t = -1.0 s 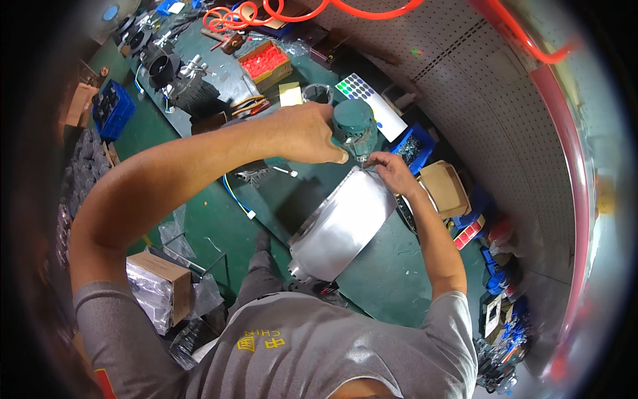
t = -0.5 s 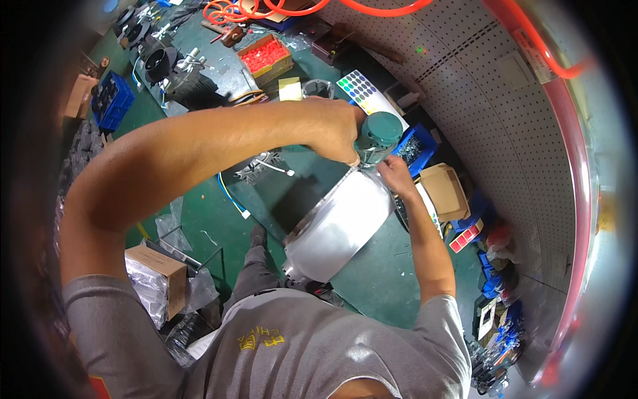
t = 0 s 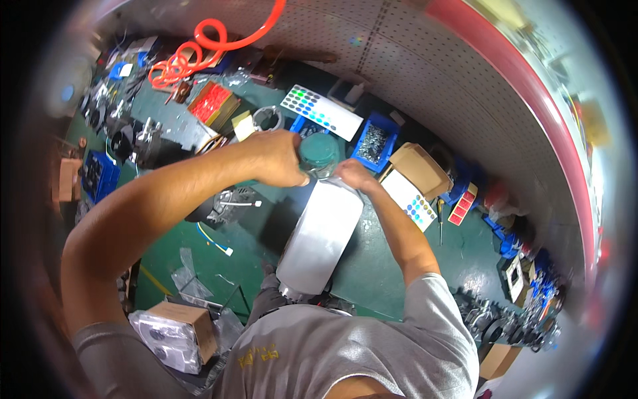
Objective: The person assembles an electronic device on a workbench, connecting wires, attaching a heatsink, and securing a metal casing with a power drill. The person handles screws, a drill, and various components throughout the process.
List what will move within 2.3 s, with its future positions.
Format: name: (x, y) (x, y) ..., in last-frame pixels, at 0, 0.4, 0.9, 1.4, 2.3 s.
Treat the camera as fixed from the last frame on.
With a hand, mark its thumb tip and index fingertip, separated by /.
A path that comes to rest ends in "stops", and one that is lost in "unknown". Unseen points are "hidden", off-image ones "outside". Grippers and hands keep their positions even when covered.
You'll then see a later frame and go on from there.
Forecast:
teal cordless power drill: (318, 155) (314, 158) (288, 186) (250, 229) (281, 216)
left hand: (303, 182)/(295, 161) (307, 187)/(301, 166) (296, 214)/(292, 193) (269, 252)/(267, 238) (300, 236)/(297, 230)
right hand: (333, 170)/(335, 174) (331, 167)/(331, 174) (368, 142)/(366, 137) (365, 144)/(364, 138) (371, 190)/(371, 184)

